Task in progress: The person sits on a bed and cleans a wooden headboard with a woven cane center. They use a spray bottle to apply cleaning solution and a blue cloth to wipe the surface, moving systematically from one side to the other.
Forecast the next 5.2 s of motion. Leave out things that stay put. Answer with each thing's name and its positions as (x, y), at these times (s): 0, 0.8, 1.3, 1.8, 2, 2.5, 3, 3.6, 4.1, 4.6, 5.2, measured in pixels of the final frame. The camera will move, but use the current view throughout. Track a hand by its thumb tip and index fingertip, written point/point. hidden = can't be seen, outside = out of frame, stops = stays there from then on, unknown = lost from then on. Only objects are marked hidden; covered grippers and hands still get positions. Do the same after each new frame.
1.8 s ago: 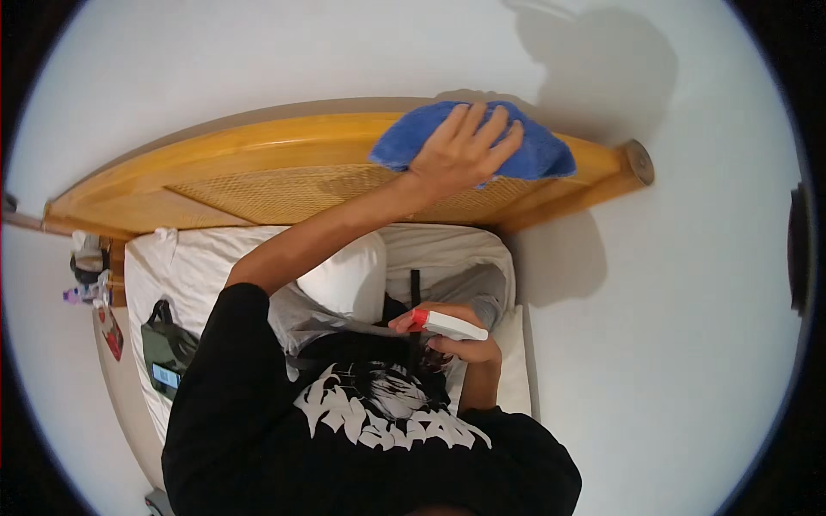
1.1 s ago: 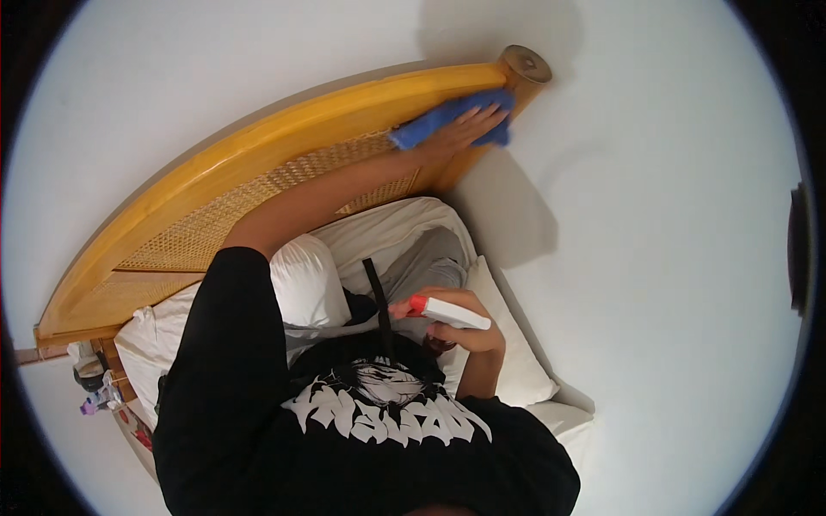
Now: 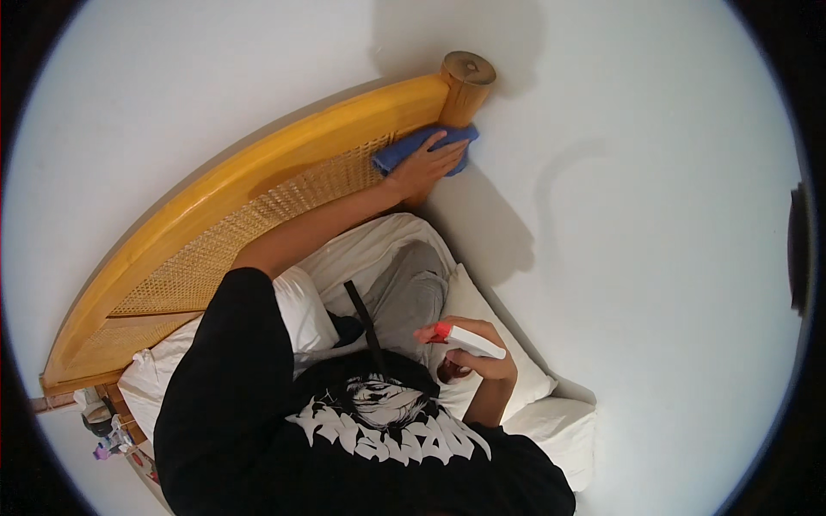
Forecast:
blue cloth: (425, 147) (379, 91) (122, 262) (282, 142) (260, 187) (180, 297) (130, 289) (349, 113) (323, 118) (432, 84) (492, 61)
spray bottle with red and white trigger head: (461, 351) (462, 338) (434, 342) (474, 340) (477, 340) (465, 317) (484, 302) (496, 285) (534, 239) (586, 156) (579, 128)
left hand: (440, 167)/(460, 153) (421, 91)/(396, 64) (128, 243)/(110, 234) (328, 137)/(319, 106) (283, 185)/(296, 162) (182, 293)/(167, 307) (134, 277)/(114, 287) (389, 128)/(395, 92) (375, 124)/(359, 87) (475, 76)/(463, 51) (523, 61)/(510, 46)
right hand: (451, 356)/(431, 331) (458, 346)/(427, 323) (428, 344)/(391, 319) (463, 341)/(433, 312) (471, 335)/(441, 308) (457, 315)/(420, 284) (473, 298)/(441, 275) (481, 287)/(449, 261) (520, 228)/(496, 192) (582, 134)/(576, 103) (577, 107)/(575, 84)

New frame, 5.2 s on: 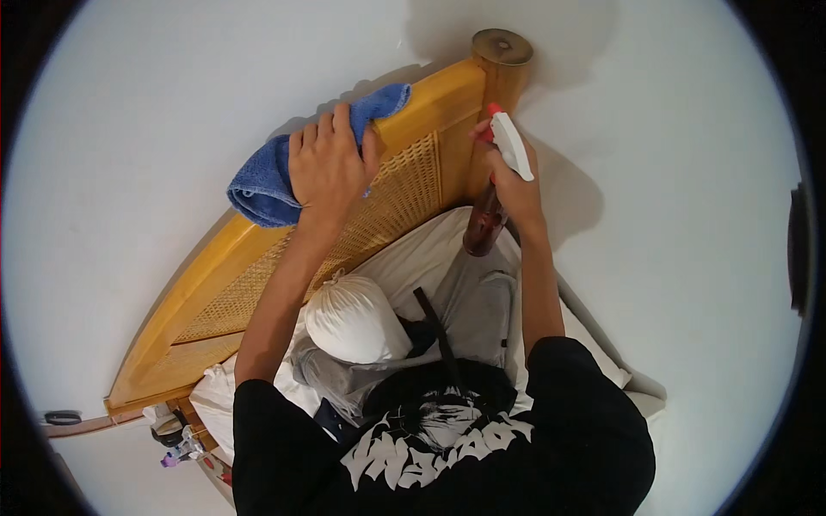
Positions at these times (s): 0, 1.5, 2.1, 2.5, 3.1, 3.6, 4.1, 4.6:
blue cloth: (310, 157) (417, 146) (320, 230) (183, 373) (100, 365) (161, 399) (197, 452) (197, 452)
spray bottle with red and white trigger head: (497, 184) (617, 330) hidden hidden (135, 498) (163, 495) (170, 471) (184, 478)
left hand: (365, 125)/(341, 111) (477, 103)/(444, 70) (286, 239)/(264, 149) (134, 416)/(106, 392) (101, 416)/(94, 414) (141, 435)/(138, 427) (181, 462)/(177, 449) (184, 492)/(179, 480)
right hand: (490, 150)/(488, 108) (643, 276)/(658, 217) unknown

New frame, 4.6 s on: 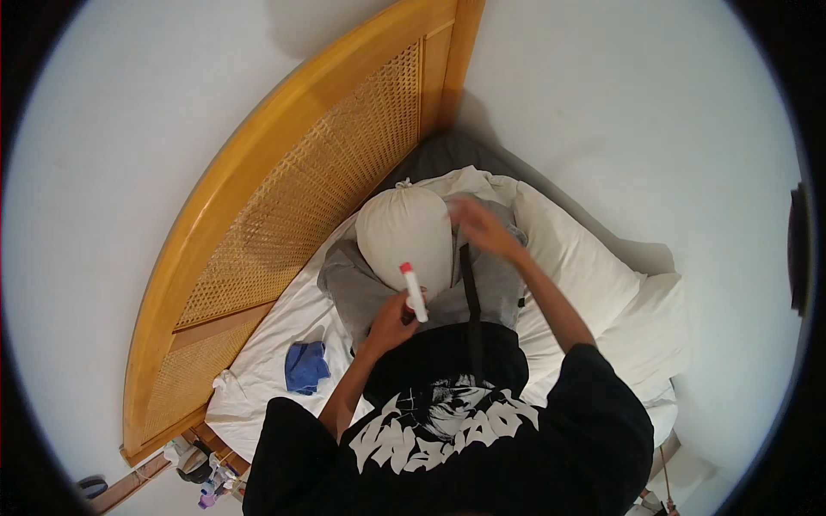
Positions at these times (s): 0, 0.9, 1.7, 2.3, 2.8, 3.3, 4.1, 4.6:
spray bottle with red and white trigger head: (413, 299) (471, 282) stops
white bed sheet: (274, 355) (289, 318) (303, 299) (470, 184) (472, 188) (475, 189) (484, 184) (486, 186)
left hand: (425, 319)/(422, 293) (462, 187)/(457, 177) (454, 144)/(452, 131) (459, 129)/(464, 120) (468, 130)/(465, 129) (475, 124)/(475, 121) (477, 131)/(468, 118) (493, 120)/(481, 115)
right hand: (460, 231)/(450, 201) (485, 192)/(485, 191) (490, 143)/(500, 149) (479, 130)/(484, 128) (481, 132)/(481, 133) (486, 131)/(487, 131) (498, 123)/(494, 120) (496, 114)/(495, 117)

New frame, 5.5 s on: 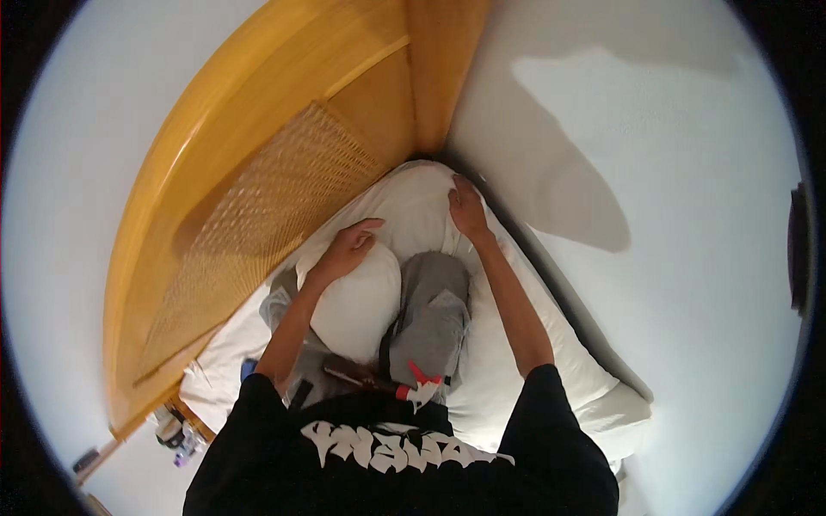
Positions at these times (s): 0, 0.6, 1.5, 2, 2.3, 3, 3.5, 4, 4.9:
blue cloth: (248, 369) (248, 369) (248, 369) (250, 366) (186, 415) (114, 381) (113, 388) (113, 407) (154, 305)
spray bottle with red and white trigger head: (385, 384) (407, 384) (252, 478) (243, 476) (190, 473) (180, 457) (180, 455) (169, 443) (188, 482)
white bed sheet: (416, 213) (200, 474) stops
left hand: (371, 240)/(381, 224) (364, 386)/(357, 368) (269, 393)/(254, 381) (256, 372)/(245, 365) (190, 427)/(183, 407) (110, 375)/(91, 344) (111, 368)/(91, 363) (102, 401)/(93, 390) (176, 326)/(172, 321)
right hand: (452, 190)/(452, 177) (365, 379)/(374, 366) (244, 456)/(229, 416) (223, 445)/(226, 418) (193, 450)/(156, 421) (172, 425)/(141, 399) (174, 417)/(146, 402) (174, 413)/(151, 403) (181, 480)/(145, 452)

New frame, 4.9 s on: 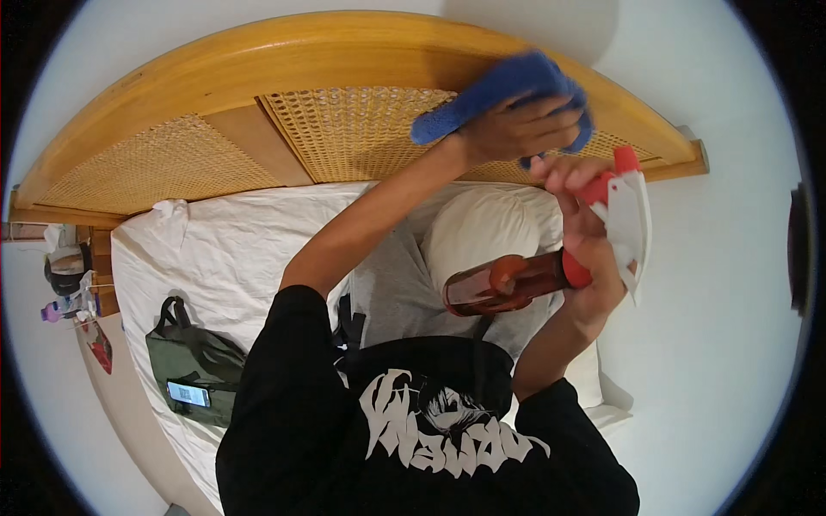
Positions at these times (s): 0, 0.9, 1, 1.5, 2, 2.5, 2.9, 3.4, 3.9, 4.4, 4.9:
blue cloth: (510, 103) (436, 291) (427, 289) (287, 211) (485, 90) (333, 73) (426, 94) (462, 146) (471, 95) (551, 96) (300, 47)
spray bottle with red and white trigger head: (561, 264) (492, 179) (498, 181) (493, 175) (575, 266) (593, 315) (598, 323) (592, 326) (596, 327) (592, 318) (579, 324)
left hand: (548, 141)/(557, 136) (420, 270)/(446, 267) (397, 275)/(422, 265) (317, 231)/(319, 201) (556, 103)/(584, 82) (390, 58)/(401, 28) (453, 81)/(494, 78) (471, 151)/(494, 133) (460, 90)/(497, 66) (567, 75)/(566, 47) (299, 9)/outside
right hand: (568, 250)/(569, 163) (485, 151)/(483, 123) (490, 149)/(489, 121) (490, 148)/(482, 117) (582, 250)/(600, 197) (605, 305)/(617, 263) (606, 309)/(620, 274) (600, 307)/(609, 276) (600, 308)/(609, 284) (595, 296)/(601, 273) (583, 301)/(590, 277)

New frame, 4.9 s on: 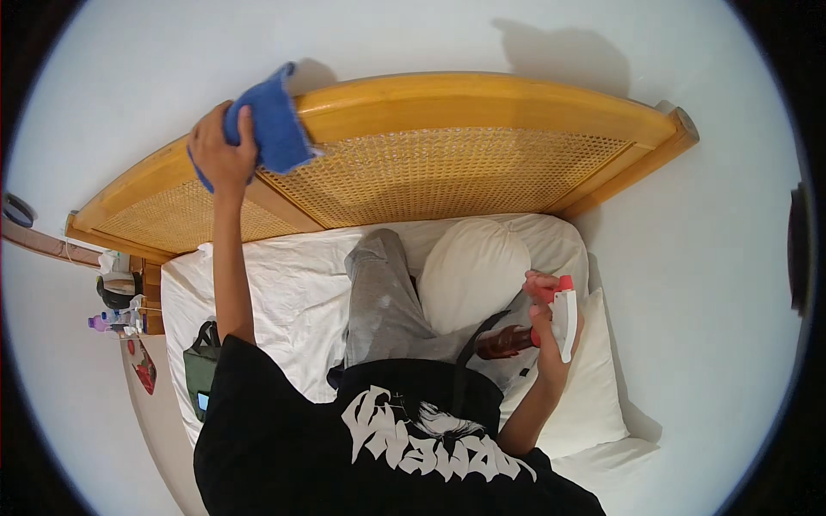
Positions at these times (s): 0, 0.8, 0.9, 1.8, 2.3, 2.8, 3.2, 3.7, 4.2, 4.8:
blue cloth: (258, 129) (549, 114) (559, 116) (685, 122) (611, 161) (589, 167) (597, 141) (524, 100) (583, 110) (617, 114)
spray bottle with red and white trigger head: (532, 333) (552, 334) (551, 334) (614, 343) (626, 344) (628, 361) (609, 364) (560, 376) (563, 376) (581, 380)
left hand: (253, 105)/(237, 100) (603, 104)/(591, 86) (613, 110)/(601, 89) (716, 114)/(706, 95) (616, 189)/(633, 191) (595, 182)/(612, 182) (591, 138)/(614, 134) (519, 79)/(535, 58) (617, 100)/(603, 75) (648, 105)/(630, 83)
right hand: (533, 307)/(538, 281) (550, 312)/(556, 288) (548, 312)/(555, 289) (605, 331)/(618, 307) (619, 331)/(630, 310) (624, 346)/(634, 323) (600, 351)/(616, 325) (549, 371)/(562, 346) (553, 374)/(566, 349) (572, 375)/(588, 352)

